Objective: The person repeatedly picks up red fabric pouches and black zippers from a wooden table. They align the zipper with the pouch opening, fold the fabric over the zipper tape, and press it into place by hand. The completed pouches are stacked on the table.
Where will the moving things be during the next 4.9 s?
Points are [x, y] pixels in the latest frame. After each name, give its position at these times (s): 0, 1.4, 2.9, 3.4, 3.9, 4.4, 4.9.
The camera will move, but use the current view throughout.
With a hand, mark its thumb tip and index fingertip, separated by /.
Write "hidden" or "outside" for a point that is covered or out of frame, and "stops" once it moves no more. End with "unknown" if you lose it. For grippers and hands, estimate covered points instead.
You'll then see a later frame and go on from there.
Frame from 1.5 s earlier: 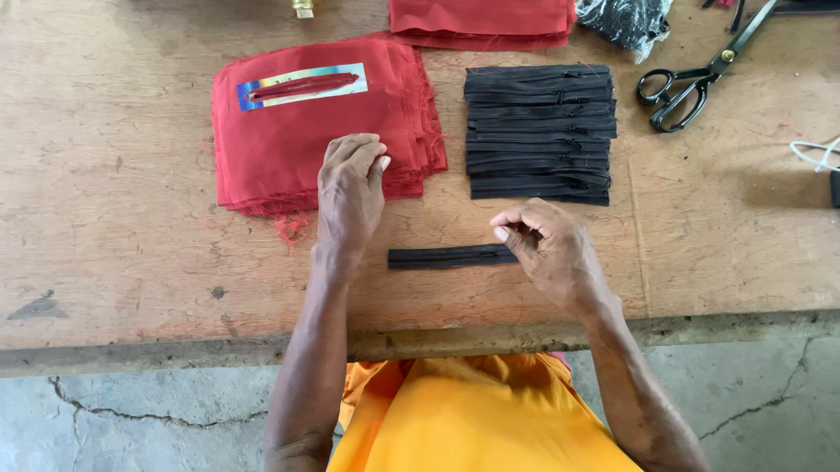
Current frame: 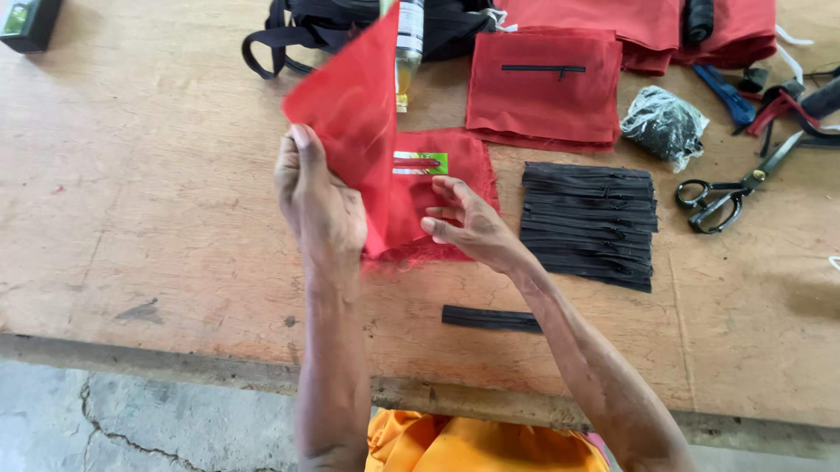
red fabric panel with slit: [357, 128] [569, 257] [494, 348] stops
left hand: [302, 128]/[320, 144] [503, 255]/[505, 242] [430, 310]/[429, 303] [429, 312]/[426, 304] [431, 308]/[425, 301] [433, 309]/[422, 302] [435, 302]/[424, 298]
right hand: [424, 222]/[434, 177] [660, 259]/[669, 254] [557, 323]/[564, 313] [554, 323]/[562, 314] [552, 321]/[559, 312] [552, 325]/[560, 317] [556, 316]/[562, 311]

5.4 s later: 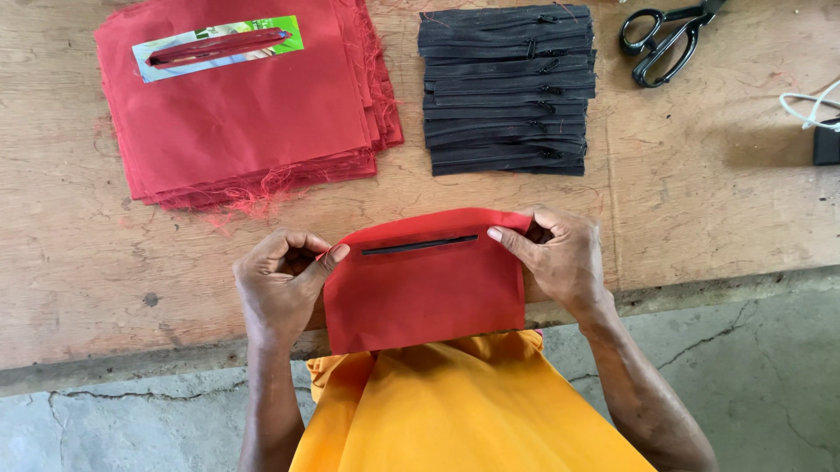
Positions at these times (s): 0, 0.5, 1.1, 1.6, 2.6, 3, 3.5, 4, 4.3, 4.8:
black zipper: [420, 244] [420, 244] [420, 244] [420, 244] [420, 244] [420, 244] [420, 244] [420, 244] [420, 244] [439, 242]
left hand: [341, 248]/[322, 252] [340, 249]/[325, 251] [340, 244]/[322, 245] [340, 248]/[320, 250] [349, 264]/[313, 211] [348, 264]/[311, 211] [347, 255]/[306, 206] [347, 253]/[307, 206] [346, 258]/[360, 238] [410, 259]/[423, 241]
right hand: [495, 234]/[508, 226] [493, 234]/[504, 229] [487, 234]/[514, 216] [461, 255]/[461, 247] [436, 254]/[432, 241] [411, 256]/[411, 246] [404, 258]/[402, 243] [406, 260]/[404, 245] [408, 260]/[404, 240] [458, 248]/[459, 238]

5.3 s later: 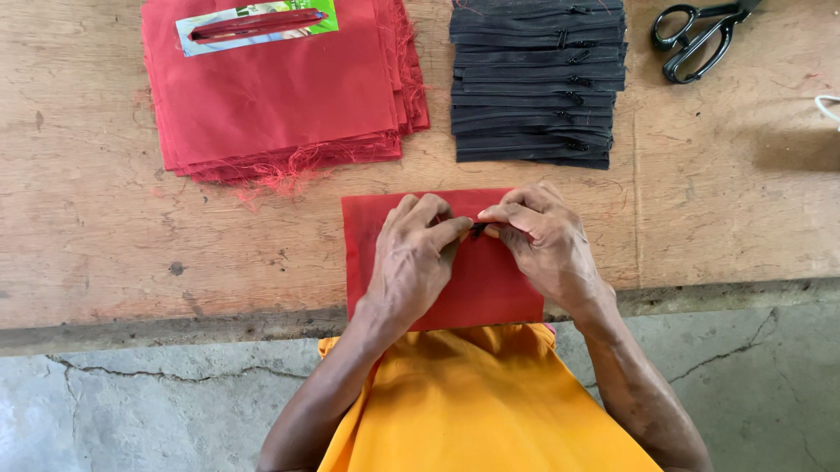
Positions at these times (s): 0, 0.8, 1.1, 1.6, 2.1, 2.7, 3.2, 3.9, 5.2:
red fabric panel with slit: [459, 265] [449, 260] [457, 262] [481, 277] [507, 294] [631, 230] [653, 299] [586, 8] outside
black zipper: [475, 229] [446, 225] [457, 226] [500, 243] [521, 250] [652, 181] [648, 266] outside outside
left hand: [456, 237]/[468, 223] [381, 231]/[379, 225] [415, 226]/[401, 180] [482, 241]/[467, 219] [521, 260]/[528, 247] [507, 233]/[517, 151] [529, 259]/[562, 176] outside outside
right hand: [491, 234]/[483, 218] [523, 233]/[522, 217] [518, 225]/[521, 201] [541, 258]/[563, 167] [536, 244]/[536, 228] [744, 162]/[765, 151] [728, 249]/[735, 246] outside outside

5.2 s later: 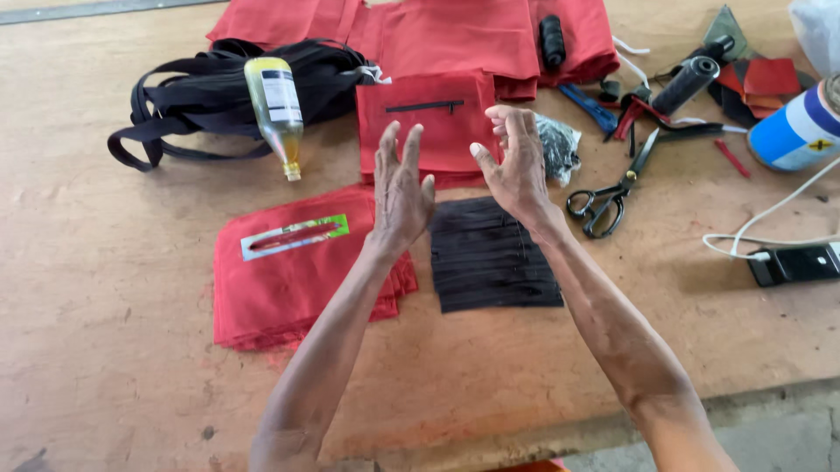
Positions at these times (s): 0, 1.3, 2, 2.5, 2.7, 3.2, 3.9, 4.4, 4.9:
black zipper: hidden [505, 229] [526, 235] [512, 253] [525, 306] [522, 348] [466, 354] [458, 350] [452, 352]
left hand: [427, 178]/[417, 124] [488, 248]/[493, 219] [479, 259]/[506, 231] [480, 253]/[457, 237] [528, 300]/[520, 278] [490, 342]/[491, 330] [459, 364]/[466, 351] [455, 359]/[456, 344] [442, 360]/[447, 346]
right hand: [475, 148]/[488, 112] [509, 231]/[513, 226] [563, 220]/[568, 219] [550, 261]/[551, 237] [533, 285]/[530, 259] [528, 327]/[525, 301] [490, 352]/[498, 338] [498, 342]/[497, 330] [499, 344]/[495, 331]

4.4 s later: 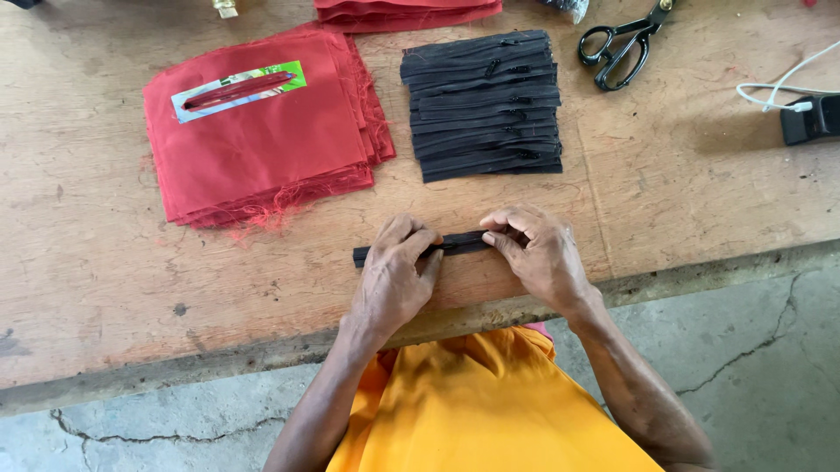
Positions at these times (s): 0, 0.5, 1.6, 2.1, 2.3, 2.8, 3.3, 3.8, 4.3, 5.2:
red fabric panel with slit: [255, 128] [255, 128] [255, 128] [255, 128] [253, 179] [236, 197] [292, 215] [377, 226] [446, 284] [431, 336]
black zipper: [441, 245] [436, 248] [427, 291] stops
left hand: [437, 255]/[439, 238] [423, 255]/[429, 241] [314, 164]/[292, 126] [315, 154]/[279, 126] [314, 151]/[281, 129] [261, 154]/[259, 152] [146, 226]/[153, 209] [274, 214]/[245, 190] [332, 318]/[328, 302] [353, 318]/[344, 316]
right hand: [485, 236]/[485, 223] [487, 237]/[483, 224] [356, 158]/[339, 126] [351, 140]/[340, 113] [335, 135]/[335, 125] [293, 171]/[281, 157] [292, 210]/[279, 170] [456, 184]/[454, 151] [559, 262]/[568, 245] [488, 296]/[493, 285]

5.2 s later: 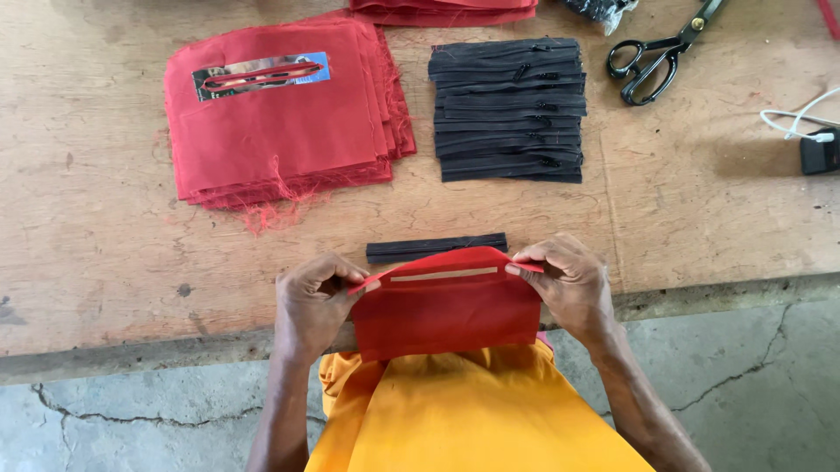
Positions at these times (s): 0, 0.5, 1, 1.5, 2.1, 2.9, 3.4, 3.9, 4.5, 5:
red fabric panel with slit: [446, 305] [441, 300] [438, 297] [431, 285] [428, 277] stops
left hand: [366, 281]/[357, 280] [371, 275]/[343, 265] [369, 273]/[341, 264] [359, 260]/[331, 248] [357, 252]/[329, 238] [360, 248]/[333, 236] [360, 252]/[336, 236] [357, 249]/[333, 238] [357, 248]/[334, 237] [368, 245]/[342, 210]
right hand: [512, 269]/[520, 259] [504, 264]/[515, 254] [500, 264]/[511, 252] [494, 246]/[503, 237] [493, 235]/[503, 226] [488, 240]/[510, 228] [481, 238]/[486, 228] [466, 245]/[465, 231] [465, 246]/[461, 237] [463, 243]/[464, 238]

